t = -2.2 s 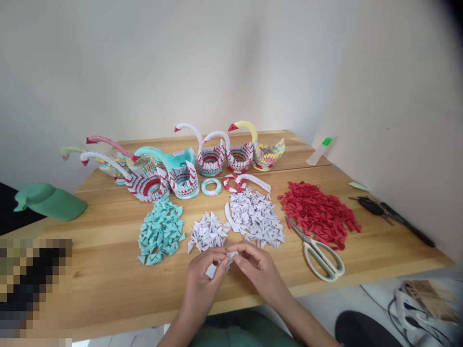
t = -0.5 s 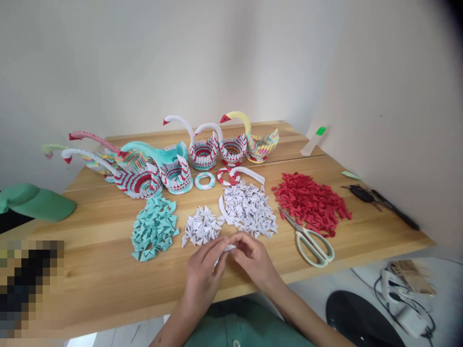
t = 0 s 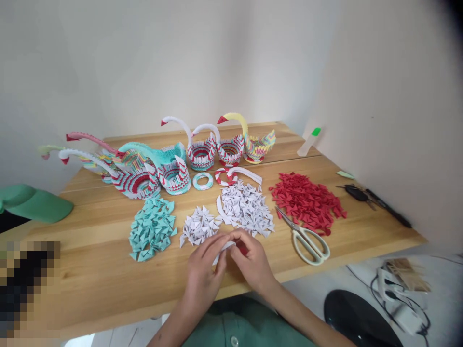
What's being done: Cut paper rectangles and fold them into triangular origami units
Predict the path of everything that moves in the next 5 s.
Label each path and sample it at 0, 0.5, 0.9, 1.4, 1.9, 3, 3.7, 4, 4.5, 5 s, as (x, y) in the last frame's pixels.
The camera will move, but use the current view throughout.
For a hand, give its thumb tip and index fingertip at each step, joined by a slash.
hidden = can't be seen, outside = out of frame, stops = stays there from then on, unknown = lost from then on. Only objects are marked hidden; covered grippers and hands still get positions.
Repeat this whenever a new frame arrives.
left hand: (221, 249)/(230, 237) (217, 244)/(219, 234) (217, 247)/(222, 237) (221, 253)/(228, 241) (220, 250)/(227, 237) (221, 246)/(223, 231) (224, 243)/(223, 226) (226, 244)/(225, 227) (228, 248)/(233, 233) (229, 243)/(232, 238)
right hand: (232, 245)/(225, 243) (228, 247)/(221, 241) (230, 252)/(220, 253) (228, 252)/(223, 258) (230, 249)/(225, 257) (231, 242)/(226, 243) (234, 248)/(227, 244) (235, 246)/(229, 245) (236, 240)/(234, 241) (235, 236)/(231, 233)

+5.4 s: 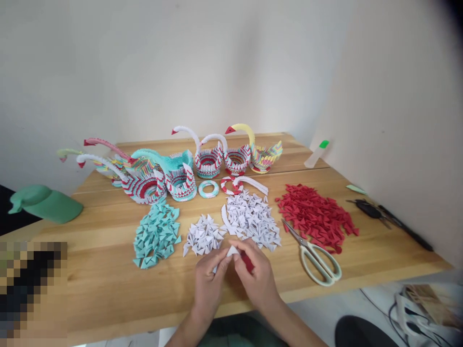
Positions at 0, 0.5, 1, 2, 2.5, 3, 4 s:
white paper origami unit: (232, 251) (231, 260) (229, 265) (228, 253) (229, 252) (231, 258) (229, 258)
left hand: (229, 254)/(235, 253) (229, 258)/(227, 270) (226, 261)/(229, 277) (224, 253)/(229, 254) (227, 253)/(230, 261) (228, 255)/(230, 265) (225, 254)/(226, 267)
right hand: (237, 254)/(228, 243) (233, 256)/(232, 259) (233, 260)/(235, 266) (233, 258)/(225, 245) (237, 254)/(226, 242) (233, 253)/(230, 254) (232, 257)/(230, 260)

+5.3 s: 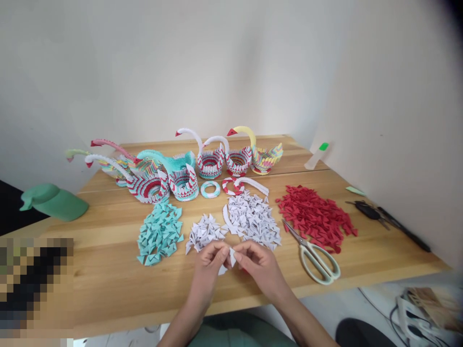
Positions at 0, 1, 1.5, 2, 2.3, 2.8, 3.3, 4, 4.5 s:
left hand: (227, 246)/(228, 258) (232, 254)/(230, 261) (235, 255)/(231, 265) (234, 258)/(231, 262) (235, 259)/(231, 258) (232, 259)/(233, 264) (230, 256)/(233, 265) (232, 254)/(232, 265) (231, 261)/(234, 262)

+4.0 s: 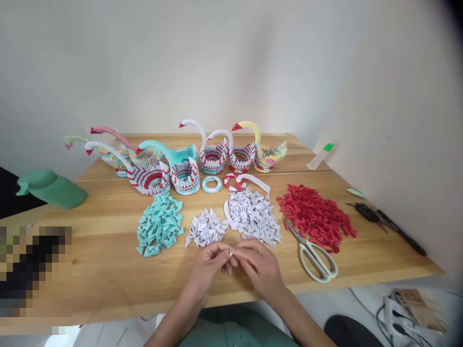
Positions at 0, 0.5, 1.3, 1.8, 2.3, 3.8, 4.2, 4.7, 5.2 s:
white paper origami unit: (231, 253) (233, 253) (240, 256) (246, 258) (243, 251) (225, 248) (215, 252) (214, 253) (211, 252)
white-handled scissors: (310, 253) (310, 253) (310, 253) (310, 253) (310, 253) (276, 277) (257, 284) (254, 285) (251, 284)
left hand: (234, 249)/(233, 260) (232, 256)/(235, 257) (237, 256)/(236, 255) (242, 252)/(239, 259) (237, 245)/(241, 247) (223, 246)/(223, 241) (213, 248)/(215, 244) (212, 247)/(216, 245) (209, 248)/(212, 243)
right hand: (241, 253)/(231, 252) (239, 253)/(234, 249) (246, 254)/(243, 260) (250, 256)/(245, 260) (253, 254)/(248, 260) (278, 279)/(268, 261) (262, 291)/(249, 275) (259, 292)/(247, 275) (259, 291)/(245, 272)

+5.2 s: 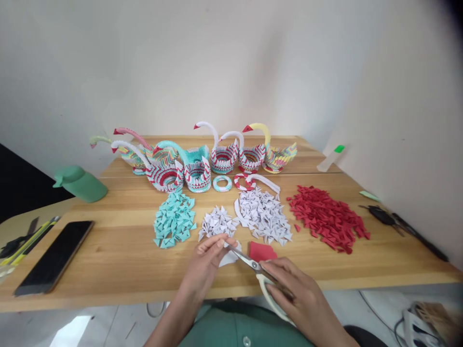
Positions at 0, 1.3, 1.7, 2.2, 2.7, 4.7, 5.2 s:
white-handled scissors: (265, 276) (264, 277) (264, 288) (265, 280) (265, 281) (321, 245) (328, 249)
left hand: (224, 240)/(226, 236) (229, 242)/(229, 238) (223, 239)/(222, 235) (229, 244)/(228, 239) (224, 237)/(223, 233) (216, 225)/(215, 217) unknown
right hand: (272, 283)/(258, 265) (269, 283)/(256, 266) (265, 292)/(253, 277) (266, 287)/(255, 271) (269, 288)/(256, 272) (323, 250)/(319, 243) (245, 250)/(236, 246)

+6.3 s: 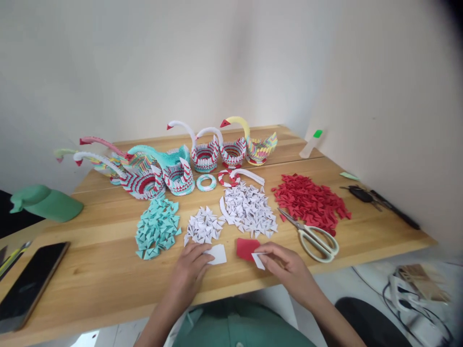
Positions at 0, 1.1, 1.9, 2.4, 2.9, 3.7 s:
small white paper rectangle: (258, 260) (230, 244) (221, 250) (225, 248) (228, 250) (223, 265)
left hand: (207, 260)/(213, 261) (216, 258)/(220, 251) (219, 250)/(219, 262) (224, 254)/(223, 266) (226, 253)/(228, 263) (223, 272)/(221, 271)
right hand: (261, 255)/(254, 257) (233, 237)/(226, 238) (229, 253)/(226, 255) (231, 250)/(233, 255) (231, 243)/(231, 252) (237, 264)/(225, 261)

